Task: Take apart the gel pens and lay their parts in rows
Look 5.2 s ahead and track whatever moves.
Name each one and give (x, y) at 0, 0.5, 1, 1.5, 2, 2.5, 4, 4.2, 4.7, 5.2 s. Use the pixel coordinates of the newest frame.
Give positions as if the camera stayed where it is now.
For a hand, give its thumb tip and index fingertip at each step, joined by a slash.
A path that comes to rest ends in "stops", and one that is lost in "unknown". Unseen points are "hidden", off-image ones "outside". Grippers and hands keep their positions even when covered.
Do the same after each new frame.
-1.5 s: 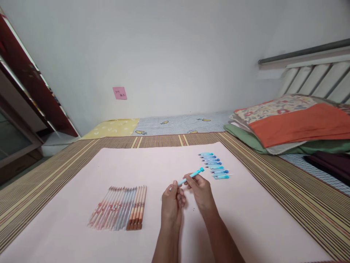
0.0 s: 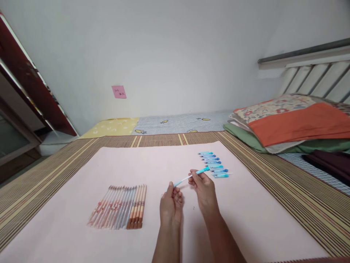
turquoise gel pen barrel: (201, 172) (206, 171) (207, 172) (201, 171) (193, 175) (198, 175) (233, 186) (234, 187) (236, 188) (233, 188)
light blue pen grip section: (177, 184) (172, 184) (171, 183) (171, 180) (175, 180) (173, 181) (181, 181) (181, 181) (186, 184) (194, 187)
white refill of turquoise pen: (186, 178) (189, 176) (190, 176) (186, 179) (181, 181) (180, 177) (187, 178) (187, 179) (195, 182) (205, 185)
left hand: (172, 183)/(175, 187) (166, 183)/(171, 187) (168, 180)/(169, 186) (167, 181)/(168, 182) (171, 183)/(170, 181) (170, 182)/(169, 181) (177, 183)/(177, 181) (177, 183)/(177, 181) (183, 184)/(183, 182) (194, 187)/(194, 186)
right hand: (191, 170)/(191, 171) (197, 169)/(196, 170) (197, 170)/(197, 170) (193, 171)/(191, 171) (187, 173)/(185, 174) (196, 170)/(194, 171) (228, 183)/(226, 183) (228, 186)/(226, 184) (219, 186)/(218, 189) (199, 184)/(199, 184)

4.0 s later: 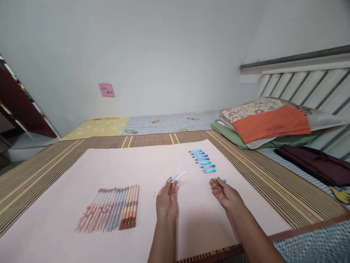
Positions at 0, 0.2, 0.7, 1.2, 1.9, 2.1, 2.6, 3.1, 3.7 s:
light blue pen grip section: (173, 179) (174, 179) (178, 181) (186, 184) (204, 174) (210, 174) (209, 175) (209, 175) hidden
white refill of turquoise pen: (179, 175) (179, 176) (186, 179) (196, 181) (210, 172) (215, 173) (215, 174) (215, 174) hidden
left hand: (170, 181)/(169, 179) (170, 181)/(170, 179) (175, 181)/(175, 179) (186, 184)/(186, 182) (185, 184)/(187, 184) (183, 184)/(185, 184) (181, 185)/(183, 184) stops
right hand: (215, 178)/(214, 178) (216, 180)/(214, 179) (208, 180)/(207, 183) (190, 180)/(190, 180) (209, 170)/(210, 167) (214, 172)/(217, 169) unknown

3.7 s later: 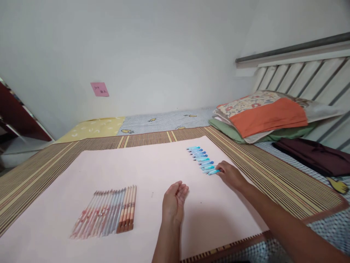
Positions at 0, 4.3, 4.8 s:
right hand: (218, 172)/(217, 172) outside outside

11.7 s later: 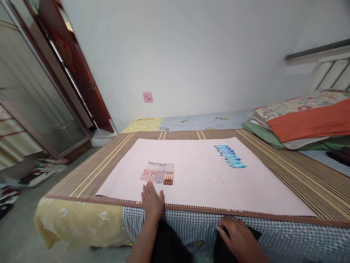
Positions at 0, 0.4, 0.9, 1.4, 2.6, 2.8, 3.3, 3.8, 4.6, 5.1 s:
peach gel pen with brown top: (173, 174) (173, 174) (173, 174) (173, 174) (173, 174) (173, 174) (173, 176) (177, 172) (189, 159) (194, 158)
translucent peach pen tip: hidden hidden hidden hidden hidden hidden (174, 165) (173, 165) (177, 159) (181, 160)
left hand: (158, 191)/(151, 182) (157, 190)/(148, 182) (156, 188)/(145, 182) (154, 188)/(143, 182) (162, 157)/(162, 156) (156, 160)/(156, 159) (155, 160)/(155, 159) (159, 159)/(159, 159) (179, 156)/(179, 159) (185, 159)/(184, 159)
right hand: (220, 225)/(220, 230) (220, 225)/(220, 229) (220, 226)/(220, 229) (220, 226)/(220, 228) (198, 190)/(195, 195) (184, 177)/(181, 177) (173, 189)/(170, 175) (181, 183)/(175, 177) (194, 156)/(194, 159) (190, 156)/(189, 158)

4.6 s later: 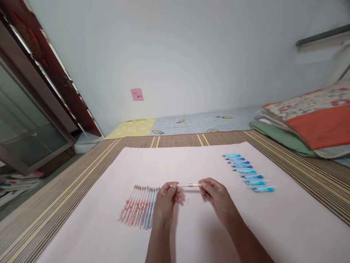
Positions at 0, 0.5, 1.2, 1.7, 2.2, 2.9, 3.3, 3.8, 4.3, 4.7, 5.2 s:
peach gel pen with brown top: (191, 186) (199, 184) (202, 184) (202, 183) (201, 183) (202, 184) (203, 183) (210, 180) (210, 179) (209, 183) (221, 180)
translucent peach pen tip: (173, 186) (180, 188) (182, 189) (181, 189) (181, 188) (183, 189) (184, 190) (184, 190) (182, 189) (179, 190) (181, 192)
left hand: (178, 183)/(177, 184) (186, 188)/(184, 185) (189, 187)/(187, 188) (188, 184)/(188, 190) (191, 185)/(188, 188) (185, 182)/(188, 195) (184, 181)/(187, 193) (187, 185)/(185, 193) (184, 183)/(183, 192) (189, 187)/(186, 187) (189, 188)/(188, 190)
right hand: (201, 181)/(199, 184) (195, 183)/(191, 182) (196, 182)/(194, 185) (198, 181)/(194, 182) (198, 182)/(193, 181) (198, 184)/(194, 184) (198, 182)/(194, 181) (203, 179)/(198, 177) (205, 179)/(204, 174) (199, 183)/(198, 180) (209, 177)/(211, 175)

